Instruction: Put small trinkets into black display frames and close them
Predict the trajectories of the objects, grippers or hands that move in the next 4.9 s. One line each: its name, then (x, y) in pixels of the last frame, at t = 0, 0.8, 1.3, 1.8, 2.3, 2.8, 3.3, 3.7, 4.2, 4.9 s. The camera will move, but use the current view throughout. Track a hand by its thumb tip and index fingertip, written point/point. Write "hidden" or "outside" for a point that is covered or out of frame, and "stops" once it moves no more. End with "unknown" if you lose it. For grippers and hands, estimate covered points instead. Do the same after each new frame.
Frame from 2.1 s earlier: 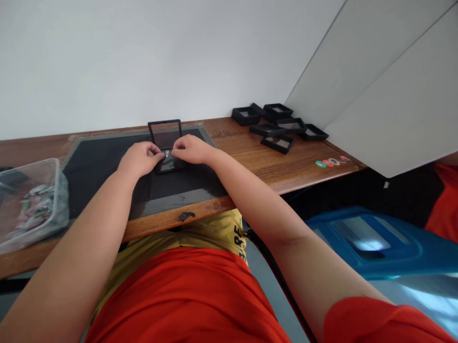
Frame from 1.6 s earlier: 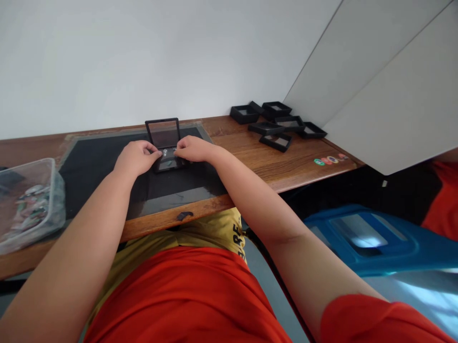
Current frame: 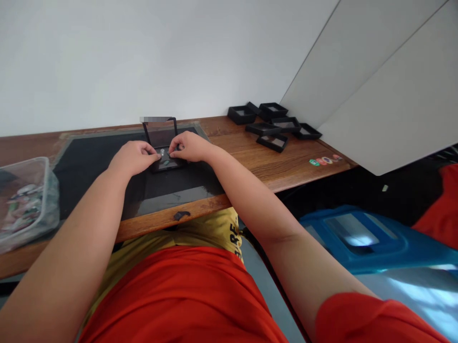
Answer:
left hand: (160, 156)/(155, 158) (157, 157)/(154, 157) (159, 157)/(157, 157) (148, 151)/(150, 151) (158, 156)/(159, 146) (160, 157)/(160, 155) (162, 155)/(159, 156) (160, 153)/(157, 152) (151, 140)/(149, 147) (154, 147)/(152, 151)
right hand: (172, 156)/(171, 155) (174, 151)/(175, 151) (175, 149)/(177, 149) (183, 147)/(181, 147) (177, 155)/(176, 149) (176, 156)/(172, 149) (175, 156)/(172, 150) (175, 143)/(181, 146) (183, 144)/(177, 142) (175, 143)/(174, 141)

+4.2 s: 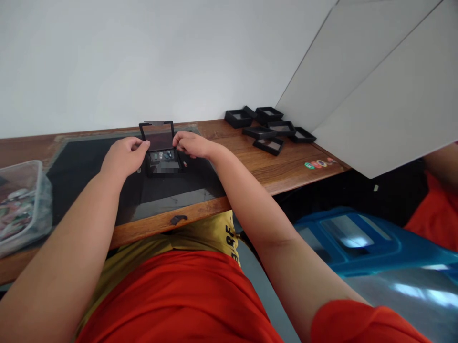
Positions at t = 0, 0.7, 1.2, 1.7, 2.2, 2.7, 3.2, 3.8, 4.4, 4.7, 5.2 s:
left hand: (148, 143)/(146, 149) (151, 150)/(148, 154) (152, 151)/(150, 155) (152, 153)/(150, 156) (153, 154)/(151, 157) (153, 154)/(151, 157) (154, 155)/(151, 157) (153, 155)/(150, 157) (153, 155)/(150, 157) (146, 158)/(147, 153) (144, 157)/(148, 151)
right hand: (180, 147)/(174, 145) (172, 146)/(171, 144) (174, 153)/(171, 143) (177, 156)/(177, 148) (177, 152)/(175, 148) (187, 157)/(180, 149) (184, 159)/(174, 151) (176, 161)/(172, 157) (174, 154)/(177, 156) (170, 150)/(174, 154) (188, 167)/(185, 161)

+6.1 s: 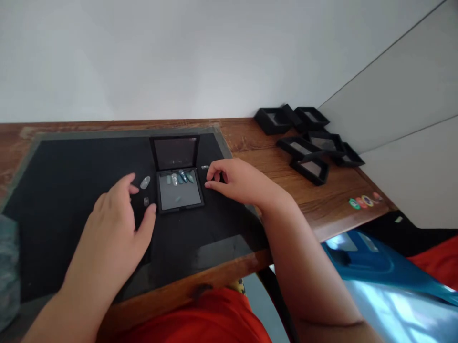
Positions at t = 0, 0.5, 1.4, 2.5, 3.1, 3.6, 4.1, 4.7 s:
silver glitter press-on nail: (145, 182) (145, 182) hidden (143, 183) (145, 184) (151, 183) (155, 191) (162, 195)
small dark press-on nail: (203, 187) (203, 187) hidden (203, 182) (202, 181) (203, 178) (207, 176) (191, 169)
left hand: (148, 202)/(136, 176) (151, 198)/(148, 183) (140, 194)/(142, 183) (142, 189)/(141, 187) (143, 189)/(142, 189) (146, 191)/(149, 187) (151, 189)/(151, 192) (162, 195)/(162, 195)
right hand: (207, 184)/(210, 183) (216, 189)/(208, 184) (199, 176)/(203, 177) (200, 187)/(203, 181) (202, 185)/(203, 181) (209, 182)/(199, 180) (209, 182)/(203, 175) (191, 176)/(182, 165)

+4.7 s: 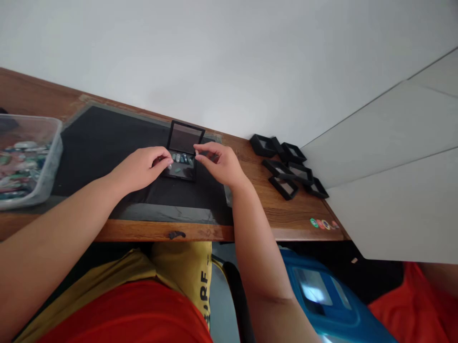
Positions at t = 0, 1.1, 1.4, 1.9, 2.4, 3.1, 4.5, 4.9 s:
small dark press-on nail: (196, 152) (187, 162) (184, 171) (185, 171) (185, 171) (182, 174) hidden hidden
left hand: (171, 160)/(168, 166) (173, 166)/(172, 163) (174, 167)/(172, 162) (173, 168)/(169, 163) (173, 169)/(171, 164) (176, 170)/(176, 162) (179, 163)/(180, 165) (177, 163)/(179, 166)
right hand: (195, 156)/(190, 149) (188, 166)/(182, 161) (185, 174)/(180, 172) (187, 174)/(185, 168) (187, 174)/(187, 174) (185, 176)/(180, 172) (182, 168)/(182, 172) (179, 168)/(181, 164)

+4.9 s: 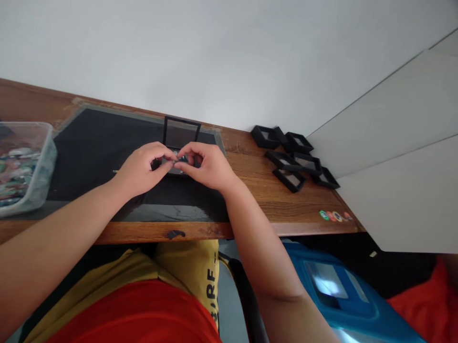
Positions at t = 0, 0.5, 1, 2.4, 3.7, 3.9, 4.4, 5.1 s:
green press-on nail: (175, 161) (174, 162) (173, 164) (175, 169) (173, 170) (173, 169) (173, 169) (174, 162)
left hand: (173, 160)/(175, 163) (173, 162)/(172, 165) (173, 165)/(172, 167) (169, 171)/(170, 165) (171, 171)/(171, 172) (172, 171)/(172, 171) (171, 171)/(171, 173) (172, 163)/(170, 167)
right hand: (175, 166)/(178, 162) (178, 164)/(172, 161) (179, 166)/(172, 165) (181, 170)/(178, 166) (177, 170)/(176, 174) (178, 168)/(176, 172) (177, 169)/(174, 172) (174, 159)/(176, 163)

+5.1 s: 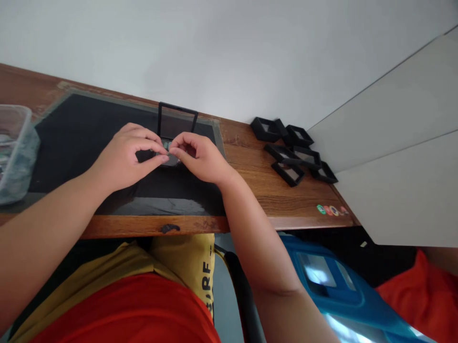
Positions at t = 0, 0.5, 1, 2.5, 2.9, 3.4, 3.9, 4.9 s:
left hand: (166, 154)/(165, 158) (162, 147)/(160, 151) (163, 149)/(163, 154) (166, 159)/(169, 160) (164, 160)/(168, 159) (165, 159)/(166, 158) (161, 158)/(159, 159) (158, 156)/(157, 154)
right hand: (169, 149)/(170, 154) (166, 154)/(156, 142) (164, 151)/(153, 145) (174, 161)/(169, 158) (173, 161)/(169, 159) (177, 157)/(174, 151) (179, 162)/(182, 159) (176, 161)/(172, 152)

